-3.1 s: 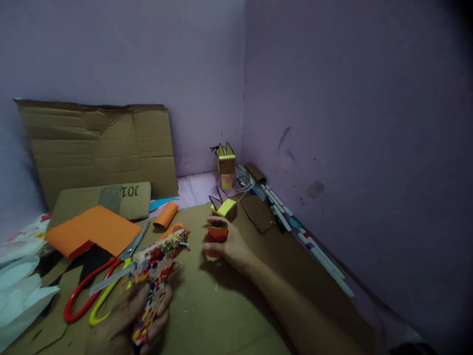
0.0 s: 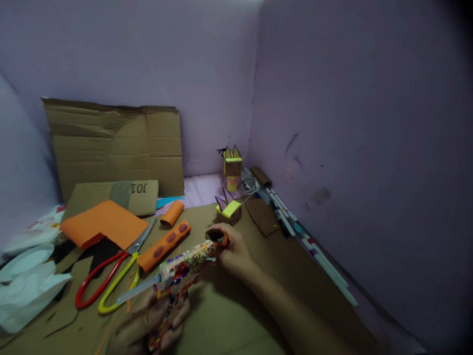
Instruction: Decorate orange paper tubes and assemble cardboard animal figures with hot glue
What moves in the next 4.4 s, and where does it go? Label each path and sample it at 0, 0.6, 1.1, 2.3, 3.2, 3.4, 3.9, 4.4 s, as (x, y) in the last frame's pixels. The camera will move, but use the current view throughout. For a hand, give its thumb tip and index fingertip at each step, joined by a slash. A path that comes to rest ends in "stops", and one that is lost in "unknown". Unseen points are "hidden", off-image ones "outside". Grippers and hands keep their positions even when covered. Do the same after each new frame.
colorful patterned hot glue gun: (180, 270) (178, 269) (181, 214) (201, 200) stops
orange tube with a red heart: (217, 240) (220, 236) (241, 220) (225, 240) (195, 258) (186, 249) (185, 246) (192, 257)
left hand: (174, 300)/(178, 274) (172, 291)/(174, 281) (182, 229)/(181, 227) (217, 257)/(219, 232) (201, 287)/(209, 265) (196, 277)/(200, 260) (187, 252)/(196, 253) (192, 266)/(202, 261)
right hand: (213, 246)/(206, 239) (213, 246)/(209, 237) (224, 226)/(232, 212) (212, 246)/(213, 226) (214, 286)/(208, 242) (229, 226)/(241, 206) (221, 215)/(232, 201) (235, 203)/(226, 202)

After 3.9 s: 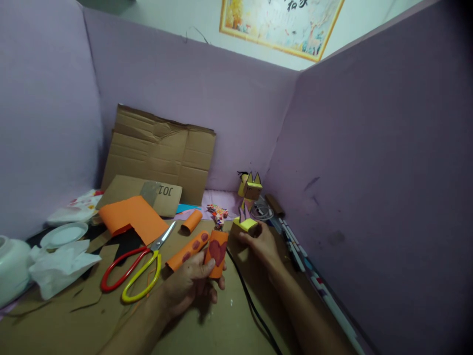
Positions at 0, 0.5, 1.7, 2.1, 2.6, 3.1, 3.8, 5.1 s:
orange tube with a red heart: (216, 253) (223, 264) (207, 241) (208, 243) (232, 276) (229, 272) stops
cardboard animal head with pink ears: (245, 231) (249, 225) (229, 241) (245, 236) (246, 231) (242, 234) (241, 238) (244, 243)
left hand: (220, 259)/(222, 263) (226, 272)/(229, 271) (207, 242)/(213, 242) (209, 243)/(217, 242) (245, 306)/(239, 289) (244, 301)/(234, 289) (241, 300)/(235, 281) (240, 302)/(235, 283)
right hand: (241, 232)/(251, 221) (263, 225)/(252, 222) (248, 239)/(240, 238) (253, 239)/(246, 230) (257, 230)/(248, 227) (253, 231)/(240, 229) (248, 236)/(238, 230) (244, 251)/(241, 232)

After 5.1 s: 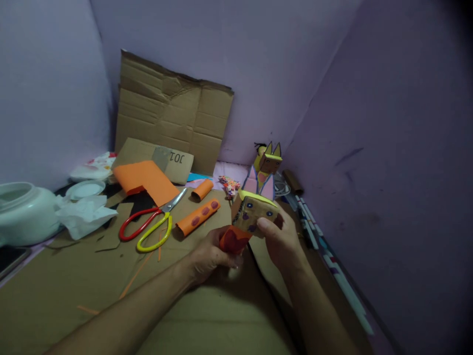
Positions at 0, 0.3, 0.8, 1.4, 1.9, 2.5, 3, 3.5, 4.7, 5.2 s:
orange tube with a red heart: (234, 241) (244, 241) (229, 255) (223, 234) (227, 238) (229, 232) (232, 233) (230, 234) (232, 232) (224, 233)
cardboard animal head with pink ears: (256, 213) (256, 211) (231, 220) (215, 202) (222, 211) (218, 205) (222, 202) (224, 206) (248, 205) (231, 209)
left hand: (247, 267)/(243, 249) (238, 242)/(234, 208) (231, 233)/(231, 207) (219, 213)/(216, 193) (223, 224)/(222, 203) (220, 217)/(223, 202) (227, 214)/(226, 205) (228, 217)/(226, 208) (237, 247)/(237, 218) (234, 241)/(229, 222)
right hand: (257, 220)/(254, 201) (256, 215)/(260, 196) (238, 231)/(239, 194) (204, 254)/(214, 225) (212, 250)/(216, 239) (216, 245)/(223, 237) (214, 243)/(223, 237) (213, 244)/(220, 237) (217, 240)/(217, 230) unknown

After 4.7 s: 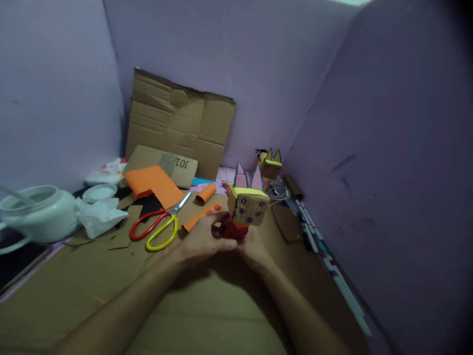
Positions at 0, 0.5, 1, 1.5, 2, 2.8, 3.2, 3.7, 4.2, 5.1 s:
orange tube with a red heart: (234, 232) (226, 234) (223, 232) (217, 227) (225, 233) (256, 212) (247, 222) (231, 199) (236, 208) (248, 228)
cardboard animal head with pink ears: (248, 207) (233, 211) (222, 210) (219, 207) (235, 216) (258, 210) (238, 217) (223, 215) (226, 222) (231, 238)
left hand: (238, 245)/(239, 219) (236, 241)/(231, 223) (234, 232)/(230, 224) (229, 229)/(227, 229) (233, 234)/(235, 231) (221, 226)/(220, 206) (231, 238)/(224, 201) (225, 226)/(220, 197) unknown

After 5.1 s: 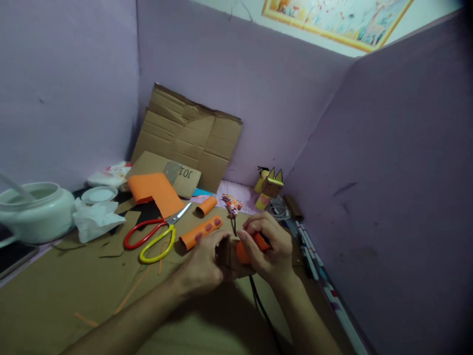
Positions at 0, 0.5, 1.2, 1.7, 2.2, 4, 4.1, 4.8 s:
colorful patterned hot glue gun: (231, 204) (231, 204) (231, 204) (231, 204) (231, 204) (261, 271) (260, 271) (262, 279)
orange tube with a red heart: (251, 248) (252, 248) (248, 235) (220, 209) (193, 185) (222, 221) (223, 224) (226, 231)
cardboard animal head with pink ears: (233, 256) (233, 256) (238, 258) (216, 241) (196, 225) (204, 251) (204, 252) (205, 258)
left hand: (244, 275)/(241, 247) (243, 275)/(241, 247) (233, 279)/(243, 239) unknown
right hand: (243, 232)/(248, 241) (244, 232)/(247, 241) (305, 210)/(290, 191) (259, 226)/(258, 226) (265, 209)/(265, 216) (259, 282)/(244, 256) (259, 285)/(244, 255) (258, 291)/(243, 261)

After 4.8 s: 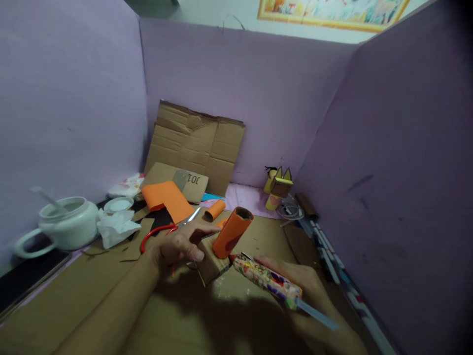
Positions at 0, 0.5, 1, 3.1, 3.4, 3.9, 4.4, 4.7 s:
colorful patterned hot glue gun: (271, 281) (272, 283) (288, 263) (263, 261) (260, 267) (261, 268) stops
orange tube with a red heart: (232, 233) (232, 233) (229, 226) (238, 213) (241, 217) stops
cardboard animal head with pink ears: (213, 260) (213, 261) (215, 256) (223, 234) stops
left hand: (198, 260)/(223, 232) (199, 263)/(229, 237) (202, 258)/(229, 232) (228, 243)/(220, 219) stops
right hand: (268, 293)/(250, 263) (268, 297)/(250, 264) (272, 271)/(265, 255) (263, 273)/(271, 232) (268, 282)/(271, 237) (273, 286)/(266, 236) stops

